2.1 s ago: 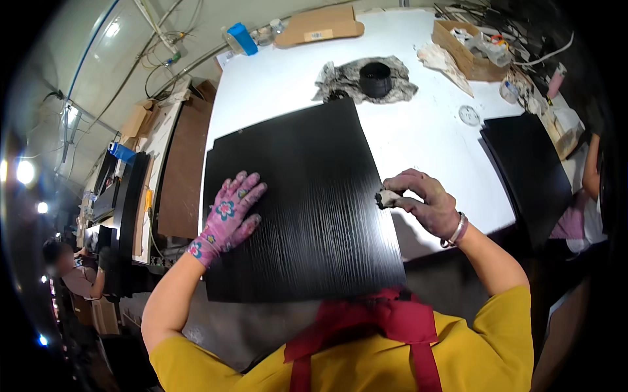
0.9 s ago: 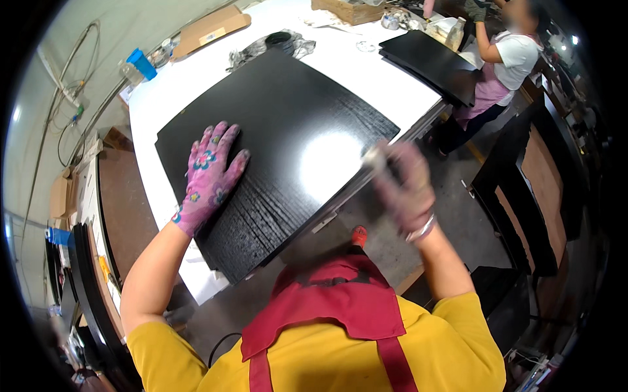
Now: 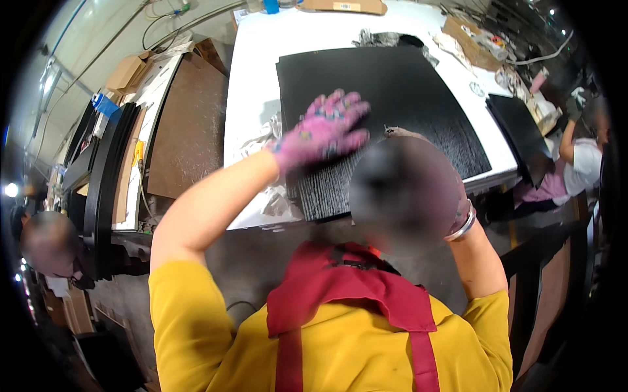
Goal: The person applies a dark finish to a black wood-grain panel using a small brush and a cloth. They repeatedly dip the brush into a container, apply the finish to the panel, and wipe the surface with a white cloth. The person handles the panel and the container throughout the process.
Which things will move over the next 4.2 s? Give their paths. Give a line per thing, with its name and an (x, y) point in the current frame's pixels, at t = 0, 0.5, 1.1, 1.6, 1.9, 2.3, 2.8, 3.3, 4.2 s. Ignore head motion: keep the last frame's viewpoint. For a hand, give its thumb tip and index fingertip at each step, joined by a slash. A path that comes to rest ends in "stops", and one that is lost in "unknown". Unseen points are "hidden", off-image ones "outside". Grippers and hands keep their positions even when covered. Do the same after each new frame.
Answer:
small stained sponge brush: hidden hidden (285, 197) (287, 204) (287, 207) (272, 122) (295, 78) (323, 31) (334, 92)
white cloth: (267, 171) (267, 171) (267, 171) (267, 171) (267, 171) (267, 171) (267, 171) (267, 171) (248, 164)
left hand: (363, 137)/(361, 104) (426, 199)/(422, 159) (421, 191)/(416, 150) (420, 191)/(414, 151) (418, 195)/(413, 154) (403, 197)/(401, 155) (402, 206)/(401, 156) (257, 151)/(240, 132) (234, 151)/(222, 137)
right hand: (394, 205)/(390, 146) (357, 123)/(333, 116) (298, 206)/(281, 196) (298, 210)/(283, 204) (299, 208)/(283, 208) (283, 127)/(270, 125) (281, 63)/(274, 62) (330, 18)/(317, 27) (334, 86)/(323, 87)

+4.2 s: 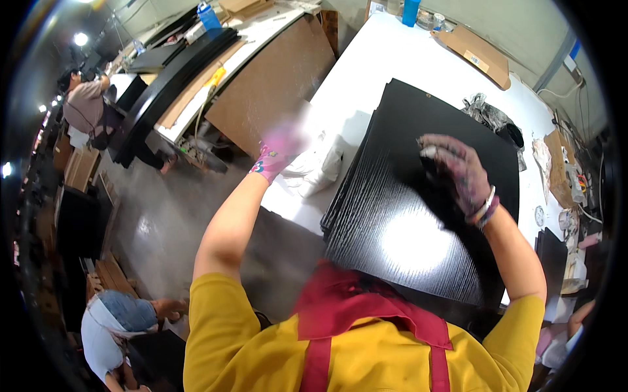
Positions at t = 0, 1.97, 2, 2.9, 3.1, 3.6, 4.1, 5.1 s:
small stained sponge brush: (429, 157) (471, 146) (496, 163) (526, 254) (519, 239) (560, 320) (527, 370) (543, 307)
black wood-grain panel: (430, 188) (433, 191) (432, 191) (454, 215) (462, 231) (530, 290) (547, 301) (548, 287)
white cloth: (312, 162) (290, 183) stops
left hand: (307, 137)/(304, 117) (350, 166)/(350, 148) (349, 169)/(349, 148) (333, 246)/(338, 248) (325, 227)/(333, 222) (456, 324)/(494, 291) (528, 308)/(525, 311) (512, 232)/(508, 211)
right hand: (433, 152)/(422, 143) (486, 161)/(480, 137) (499, 172)/(495, 147) (532, 259)/(530, 242) (524, 250)/(521, 230) (561, 328)/(567, 315) (528, 375)/(533, 364) (548, 312)/(550, 299)

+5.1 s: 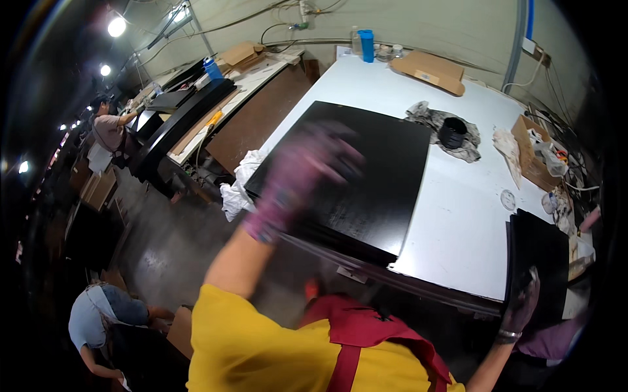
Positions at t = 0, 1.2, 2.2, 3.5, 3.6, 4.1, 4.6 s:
small stained sponge brush: (525, 280) (386, 195) (386, 208) stops
black wood-grain panel: (353, 176) (333, 167) (346, 178) stops
white cloth: (240, 184) (309, 110) (434, 140) (371, 123) (369, 124) (409, 136) (404, 147)
left hand: (337, 152)/(350, 147) (317, 99)/(317, 93) (431, 147)/(437, 133) (382, 130)/(387, 122) (375, 133)/(380, 127) (415, 156)/(418, 153) (419, 164)/(422, 161)
right hand: (533, 284)/(533, 269) (386, 202)/(390, 189) (389, 214)/(389, 202) (391, 212)/(392, 199) (389, 214)/(391, 202) (386, 212)/(391, 201) (387, 207)/(392, 195)

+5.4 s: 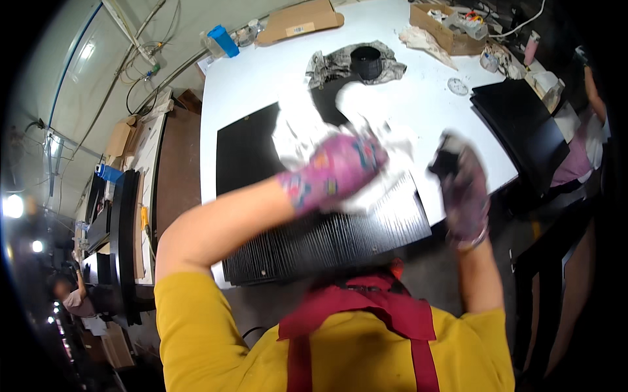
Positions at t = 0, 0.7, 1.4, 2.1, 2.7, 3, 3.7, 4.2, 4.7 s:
small stained sponge brush: (446, 159) (355, 106) (268, 91) (255, 108) (372, 66) (362, 79) (392, 135) (439, 266) (370, 258)
white cloth: (339, 147) (197, 210) (231, 241) stops
left hand: (364, 173)/(365, 165) (206, 216)/(199, 211) (246, 191)/(237, 166) (276, 210)/(265, 172) (262, 215)/(258, 178) unknown
right hand: (462, 154)/(442, 136) (372, 100)/(357, 92) (262, 92)/(262, 84) (252, 112)/(251, 108) (371, 69)/(368, 64) (360, 80)/(357, 73) (400, 141)/(390, 127) (442, 273)/(439, 257) (371, 264)/(375, 251)

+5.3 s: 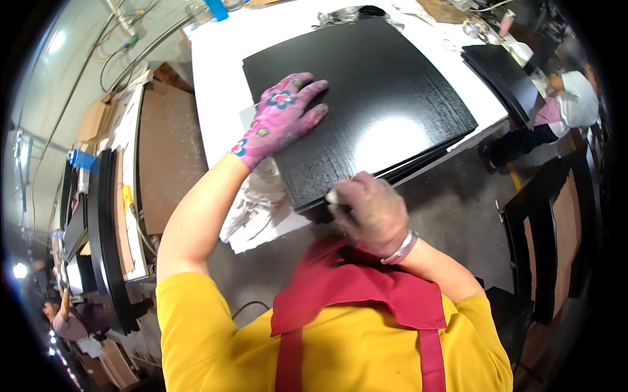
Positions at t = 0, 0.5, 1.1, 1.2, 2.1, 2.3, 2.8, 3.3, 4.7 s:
small stained sponge brush: (336, 198) (332, 82) hidden hidden hidden hidden (357, 32) (367, 49) (387, 123)
white cloth: (255, 201) (255, 201) (255, 201) (255, 201) (255, 201) (255, 201) (255, 201) (204, 174) (203, 196)
left hand: (319, 108)/(320, 82) (391, 168)/(381, 126) (410, 149)/(385, 111) (412, 150)/(384, 114) (408, 153)/(385, 109) (411, 153)/(387, 108) (230, 143)/(208, 133) (197, 206)/(162, 200) (232, 220)/(214, 185)
right hand: (337, 208)/(340, 189) (344, 89)/(322, 71) (282, 198)/(270, 205) (291, 202)/(279, 210) (242, 72)/(238, 79) (235, 43)/(238, 47) (370, 27)/(348, 24) (381, 42)/(358, 42) (400, 124)/(380, 111)

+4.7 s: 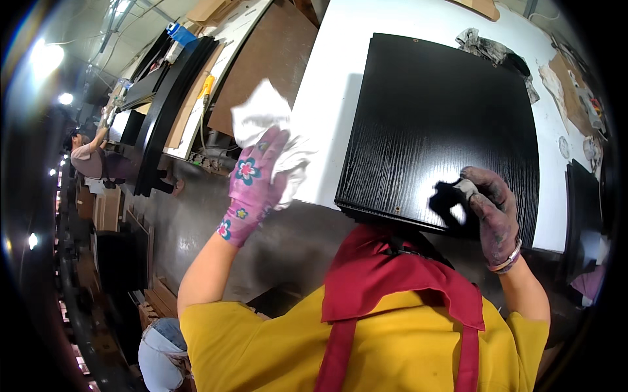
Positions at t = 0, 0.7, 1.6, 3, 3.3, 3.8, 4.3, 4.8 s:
small stained sponge brush: (464, 188) (434, 197) (459, 137) (543, 197) (543, 193) (550, 198) (550, 198) (557, 213)
black wood-grain panel: (442, 127) (442, 127) (438, 115) (464, 134) (448, 143) stops
white cloth: (270, 137) (362, 55) (328, 102) (328, 102) (326, 96) (396, 57) (448, 100) (492, 113)
left hand: (283, 170)/(286, 133) (358, 76)/(358, 69) (421, 37)/(412, 39) (403, 165)/(404, 136) (337, 101)/(338, 83) (404, 80)/(404, 62) (483, 140)/(491, 122) (529, 139)/(534, 128)
right hand: (473, 199)/(466, 172) (446, 205)/(433, 187) (462, 138)/(462, 128) (558, 203)/(549, 177) (556, 196)/(548, 177) (562, 204)/(553, 183) (563, 207)/(554, 183) (569, 224)/(565, 200)

